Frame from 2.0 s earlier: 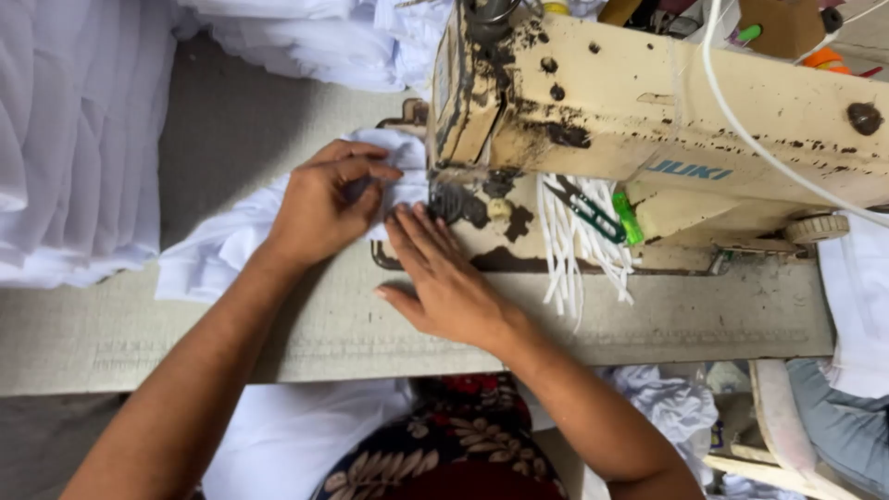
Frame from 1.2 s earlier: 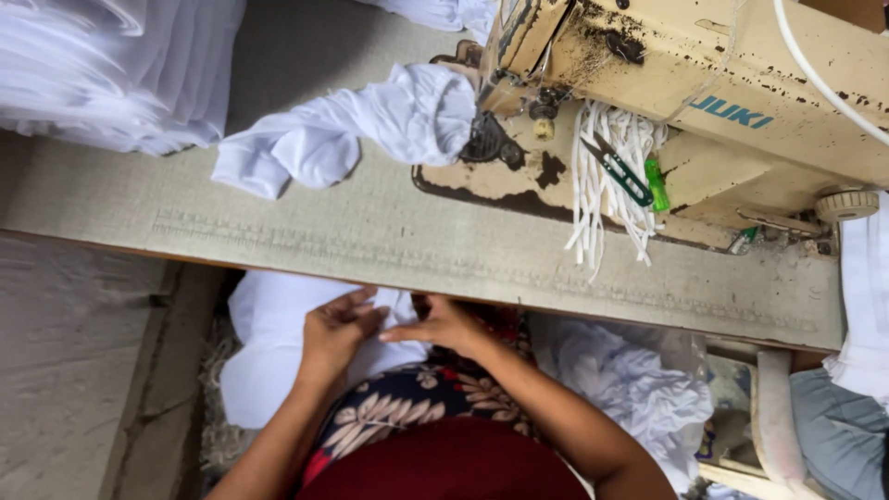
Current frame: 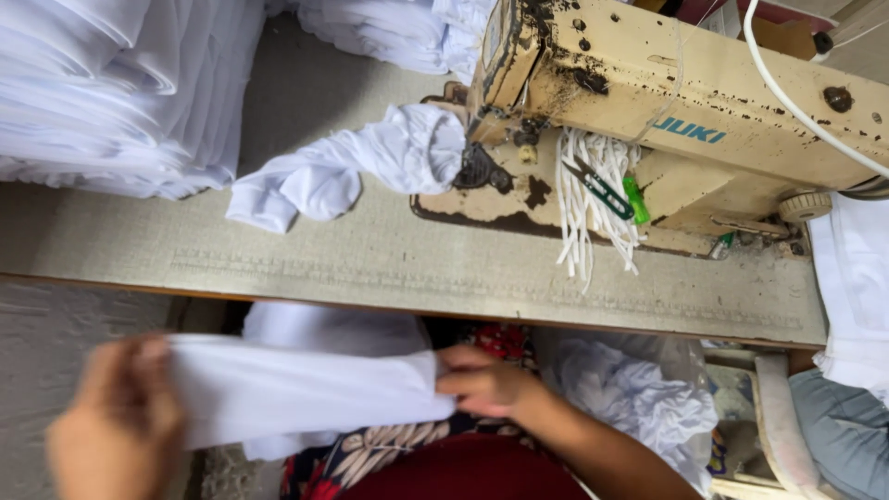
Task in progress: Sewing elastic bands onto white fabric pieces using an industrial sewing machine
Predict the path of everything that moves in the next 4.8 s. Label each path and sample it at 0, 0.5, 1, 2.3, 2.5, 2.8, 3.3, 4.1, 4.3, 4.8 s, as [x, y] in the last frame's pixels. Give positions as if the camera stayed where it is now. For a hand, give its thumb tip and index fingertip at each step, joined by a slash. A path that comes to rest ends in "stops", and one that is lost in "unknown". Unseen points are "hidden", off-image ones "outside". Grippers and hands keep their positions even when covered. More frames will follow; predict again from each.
white fabric sleeve: [303, 389] [406, 374] [400, 336] [471, 235] [472, 220] stops
white elastic band: hidden hidden hidden hidden hidden [491, 232] [427, 235] [448, 254] [453, 244] [468, 219]
left hand: [156, 350]/[156, 348] [503, 442]/[552, 381] [390, 353]/[408, 287] [444, 142]/[447, 134] [444, 164]/[452, 154] [472, 227]/[488, 203] [300, 238]/[294, 221] [444, 255]/[449, 222] [450, 248]/[462, 222] [463, 173]/[469, 172]
right hand: [438, 391]/[412, 373] [425, 385]/[409, 375] [463, 405]/[451, 349] [550, 149]/[549, 154] [564, 150]/[560, 153] [469, 247]/[461, 243] [562, 247]/[562, 239] [449, 267]/[451, 245] [448, 257]/[457, 239] [481, 183]/[474, 176]

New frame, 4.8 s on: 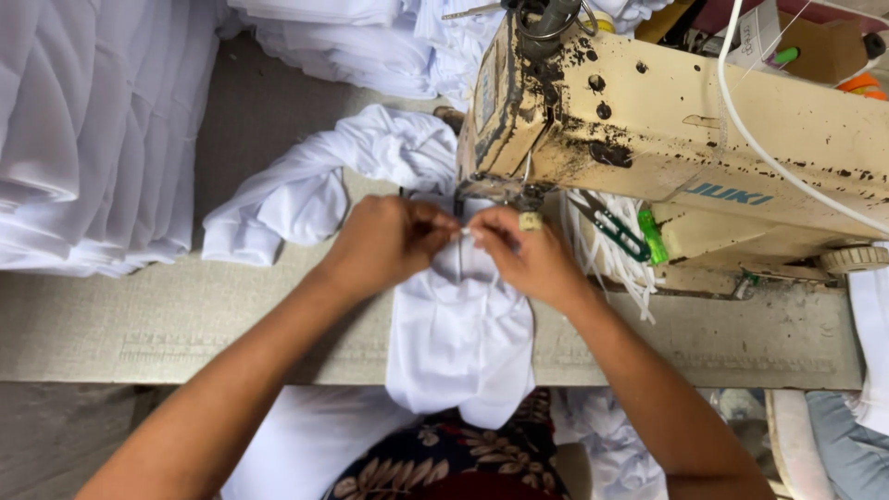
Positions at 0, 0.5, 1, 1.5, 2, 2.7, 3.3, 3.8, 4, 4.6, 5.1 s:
white fabric sleeve: [460, 319] [460, 319] [461, 304] [453, 299] [466, 318] [458, 319] [403, 314] [387, 316] [390, 317] [400, 319] [401, 310]
white elastic band: [461, 282] [457, 299] [460, 278] [462, 253] hidden hidden hidden hidden hidden hidden [444, 230]
green thread snips: [614, 226] [614, 226] [614, 226] [614, 226] [614, 226] [609, 232] [518, 217] [504, 220] [504, 223] [494, 220] [491, 213]
left hand: [455, 233]/[461, 228] [456, 235]/[452, 228] [431, 243]/[451, 238] [439, 214]/[451, 214] [498, 254]/[478, 192] [489, 255]/[487, 208] [456, 239]/[468, 227] [453, 252]/[469, 240] [455, 244]/[473, 234] [454, 248]/[469, 237] [456, 186]/[459, 156]
right hand: [475, 237]/[468, 228] [465, 242]/[469, 236] [494, 243]/[472, 246] [495, 234]/[468, 222] [746, 244]/[745, 263] [606, 236]/[615, 214] [519, 233]/[543, 222] [500, 245]/[519, 228] [503, 248]/[519, 234] [492, 243]/[503, 222] [490, 237]/[498, 217]

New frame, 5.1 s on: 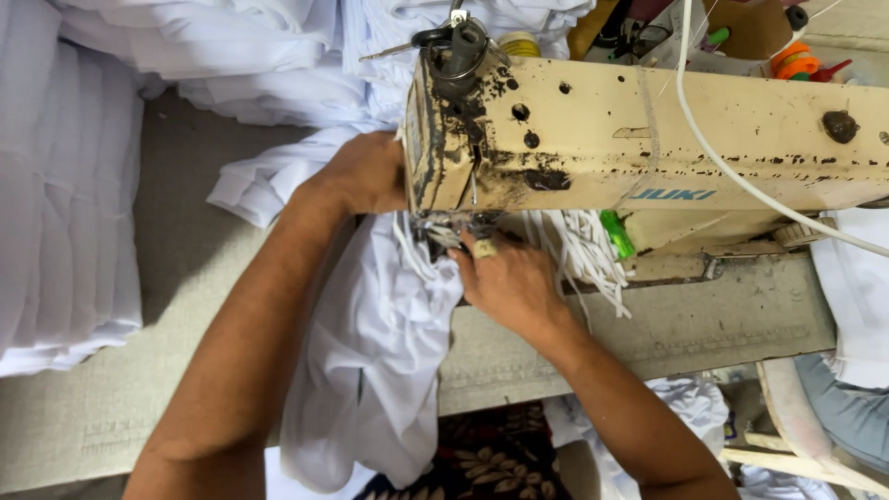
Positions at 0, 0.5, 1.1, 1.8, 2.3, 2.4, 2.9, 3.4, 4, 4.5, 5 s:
white fabric sleeve: [375, 347] [382, 345] [387, 344] [375, 360] [371, 346] [384, 332] [324, 322] [281, 340] [279, 342] [264, 318] [288, 325]
green thread snips: [450, 237] [452, 229] [494, 231] [540, 234] stops
left hand: [417, 208]/[416, 177] [408, 184]/[398, 177] [411, 178]/[404, 172] [408, 211]/[414, 199] [372, 248]/[377, 216] [393, 340]/[376, 304] [242, 348]/[267, 311] [435, 392]/[416, 414] [436, 370]/[385, 372] [402, 300]/[409, 291] [360, 310]/[358, 284]
right hand: [455, 259]/[460, 237] [459, 249]/[463, 241] [456, 252]/[475, 254] [430, 288]/[419, 275] [462, 285]/[452, 266] [447, 314]/[438, 299] [392, 420]/[403, 411] [456, 409]/[457, 423] [438, 402]/[428, 389] [435, 341]/[420, 344] [406, 331]/[385, 272]

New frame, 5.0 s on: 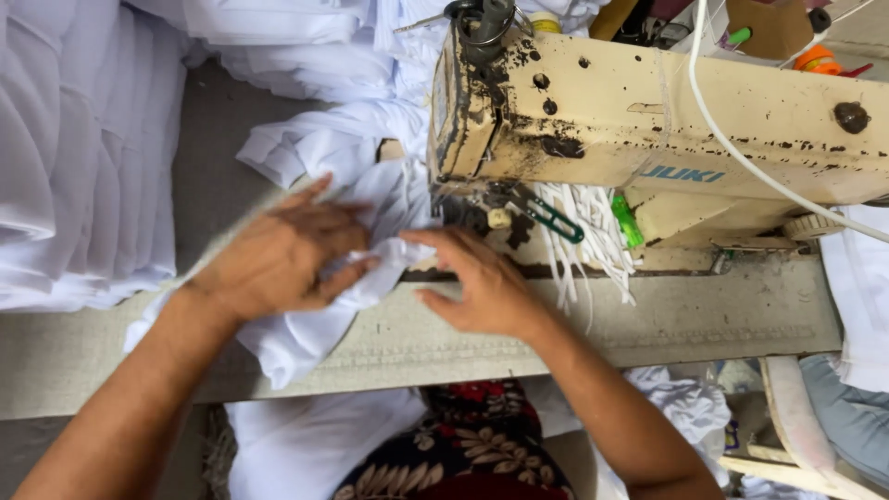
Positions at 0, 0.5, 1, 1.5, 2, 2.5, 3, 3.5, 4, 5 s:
white fabric sleeve: [306, 285] [289, 286] [322, 313] [294, 290] [273, 275] [297, 267] [300, 261] [300, 250] [281, 278] [300, 300]
green thread snips: [549, 217] [549, 217] [549, 217] [549, 217] [549, 217] [546, 202] [459, 266] [569, 253] [562, 240] [562, 240]
left hand: [374, 273]/[373, 250] [447, 319]/[422, 341] [429, 409]/[469, 358] [423, 300]/[438, 285] [397, 235]/[404, 226] [429, 273]/[442, 260] [397, 272]/[404, 267] [322, 301]/[405, 286] [441, 272]/[441, 247] [417, 311]/[442, 288]
right hand: [415, 301]/[398, 242] [457, 352]/[454, 357] [457, 357]/[442, 338] [444, 330]/[430, 330] [449, 265]/[436, 249] [547, 208]/[539, 197] [448, 284]/[451, 257] [475, 269]/[476, 240] [414, 366]/[421, 361] [437, 371]/[426, 364]

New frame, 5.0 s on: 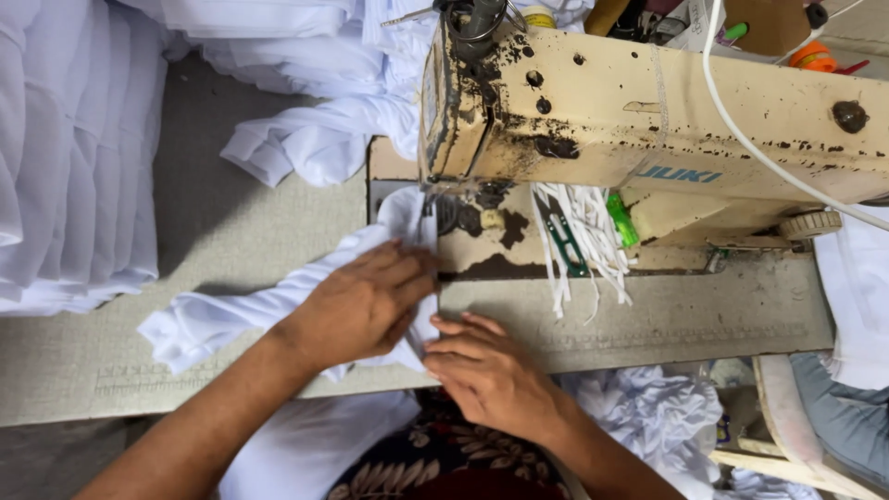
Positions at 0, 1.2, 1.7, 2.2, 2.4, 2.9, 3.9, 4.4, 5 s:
white fabric sleeve: [294, 294] [293, 286] [266, 253] [294, 280] [292, 269] [268, 222] [282, 219] stops
white fabric sleeve: hidden hidden hidden hidden hidden hidden [314, 426] [358, 420] [306, 480]
left hand: [413, 308]/[440, 285] [415, 299]/[450, 266] [377, 253]/[415, 229] [414, 300]/[438, 286] [409, 283]/[430, 273] [385, 198]/[400, 178] [332, 370]/[320, 367] [366, 387]/[343, 371] [272, 472]/[278, 461]
right hand: [434, 369]/[422, 362] [434, 374]/[424, 370] [429, 273]/[416, 271] [432, 371]/[412, 361] [436, 334]/[416, 329] [391, 315]/[376, 244] [396, 424]/[395, 423] [389, 382]/[402, 372] [374, 463]/[366, 459]

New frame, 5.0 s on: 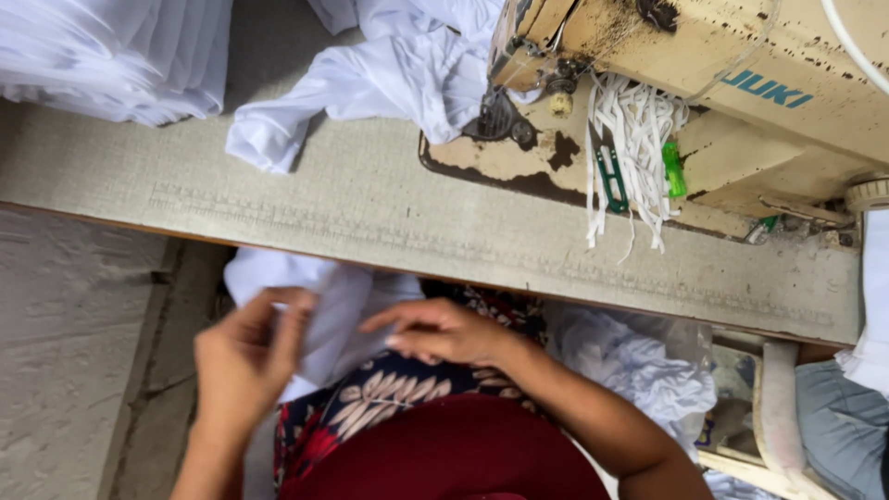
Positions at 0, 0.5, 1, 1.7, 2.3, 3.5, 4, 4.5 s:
white fabric sleeve: [333, 326] [391, 346] [404, 323] [451, 284] [474, 220] [474, 205] stops
white elastic band: hidden hidden hidden hidden hidden [475, 218] [432, 192] [462, 275]
left hand: [305, 309]/[310, 304] [341, 339]/[353, 325] [446, 404]/[510, 340] [452, 331]/[476, 248] [467, 124]/[471, 120] [405, 222]/[422, 218] [260, 158]/[267, 144] [426, 217]/[429, 182]
right hand: [393, 337]/[385, 333] [442, 353]/[430, 344] [462, 325]/[465, 312] [456, 348]/[453, 286] [509, 132]/[524, 137] [549, 228]/[538, 214] [586, 236]/[592, 228] [538, 231]/[528, 225]

